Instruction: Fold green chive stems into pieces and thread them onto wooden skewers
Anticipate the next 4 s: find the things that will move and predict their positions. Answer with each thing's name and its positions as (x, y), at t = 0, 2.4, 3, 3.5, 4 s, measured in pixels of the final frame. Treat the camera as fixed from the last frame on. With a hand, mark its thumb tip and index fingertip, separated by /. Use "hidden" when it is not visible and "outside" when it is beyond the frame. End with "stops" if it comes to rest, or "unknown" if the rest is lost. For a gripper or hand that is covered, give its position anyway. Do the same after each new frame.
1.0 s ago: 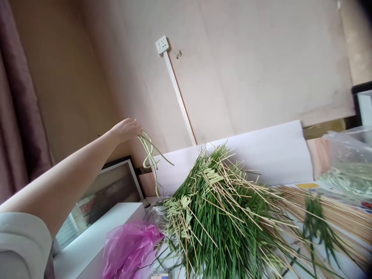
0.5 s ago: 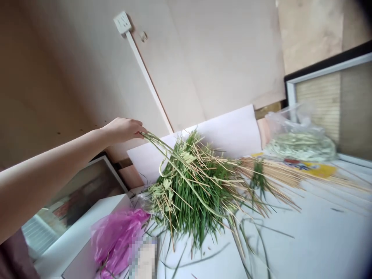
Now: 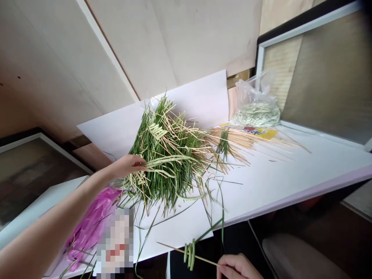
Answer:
curled pale long bean: (166, 161) (169, 181) stops
green long bean: (176, 177) (191, 208) (200, 222) (199, 222) (201, 218)
wooden skewer with bean pieces: (190, 255) hidden (200, 204) (193, 207) (183, 209)
left hand: (149, 168)/(144, 170) (155, 228)/(159, 223) (174, 237)/(177, 230) (163, 231)/(162, 222) (169, 233)/(165, 235)

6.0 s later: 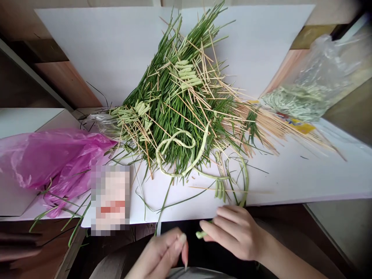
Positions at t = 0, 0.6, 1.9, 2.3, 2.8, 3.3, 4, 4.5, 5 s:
green long bean: (245, 194) (244, 196) (239, 185) (247, 180) (241, 180) (232, 185) (235, 195) (247, 181) (241, 184)
left hand: (185, 236)/(182, 267) (197, 213)/(195, 204) (198, 242)/(186, 269) (186, 198)/(186, 198) (205, 213)/(200, 200) (188, 202)/(188, 202) (207, 210)/(197, 234) (194, 226)/(188, 259) (192, 196)/(194, 189)
right hand: (207, 227)/(206, 226) (199, 211)/(196, 205) (220, 234)/(216, 232) (210, 207)/(203, 196) (207, 210)/(192, 185) (208, 198)/(211, 208) (210, 210)/(209, 215) (225, 202)/(223, 206) (208, 203)/(200, 181)

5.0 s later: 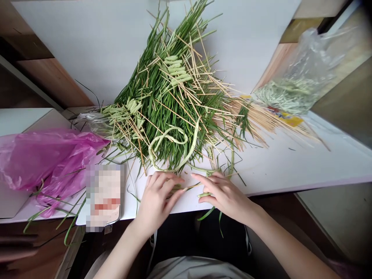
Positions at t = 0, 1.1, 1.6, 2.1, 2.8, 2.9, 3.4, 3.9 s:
green long bean: (228, 177) (212, 188) (216, 192) (229, 195) (216, 200) (213, 201) (213, 207) (201, 203)
left hand: (183, 190)/(186, 183) (189, 200)/(183, 191) (180, 201)/(179, 202) (185, 205)/(189, 200) (177, 204)/(179, 205) (181, 205)/(178, 199) (196, 205)/(191, 202) (189, 207)/(183, 196)
right hand: (198, 196)/(190, 175) (196, 193)/(198, 199) (197, 190)/(196, 197) (199, 191)/(196, 200) (199, 194)/(194, 197) (198, 195)/(195, 197) (196, 197)/(194, 204) (194, 202)/(193, 204)

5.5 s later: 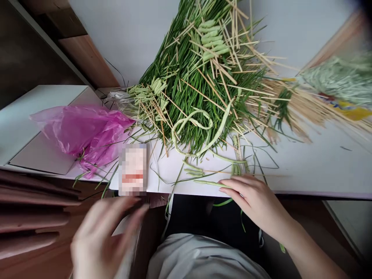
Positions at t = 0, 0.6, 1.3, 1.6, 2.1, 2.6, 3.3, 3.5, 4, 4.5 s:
green long bean: (232, 190) (237, 191) (251, 238) (276, 212) (235, 206) (227, 212) (225, 211) (227, 212) (223, 226) (253, 237)
left hand: (135, 241)/(132, 224) (229, 186)/(227, 183) (245, 259)/(216, 273) (219, 239)/(206, 265) (202, 162)/(205, 153) (229, 224)/(226, 213) (220, 214)/(222, 207) (224, 212)/(222, 208) (225, 222)/(215, 242) (230, 247)/(215, 270)
right hand: (223, 184)/(219, 188) (230, 183)/(233, 199) (228, 245)/(233, 248) (255, 213)/(251, 214) (229, 207)/(222, 206) (226, 206)/(209, 188) (233, 209)/(235, 225) (226, 208)/(236, 228) (226, 228)/(229, 242) (229, 247)/(231, 248)

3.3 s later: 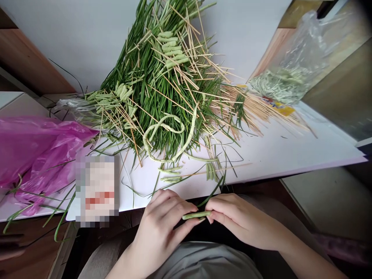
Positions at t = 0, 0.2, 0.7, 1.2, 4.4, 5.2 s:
green long bean: (203, 215) (205, 215) (204, 231) (231, 233) hidden (220, 203)
left hand: (198, 220)/(199, 212) (202, 216)/(200, 212) (204, 227)/(197, 251) (212, 250)/outside (180, 225)/(177, 262) (210, 201)/(206, 191)
right hand: (211, 210)/(214, 226) (204, 211)/(215, 229) (208, 232)/(212, 245) (211, 251)/(215, 251) (235, 200)/(230, 206) (207, 176)/(188, 178)

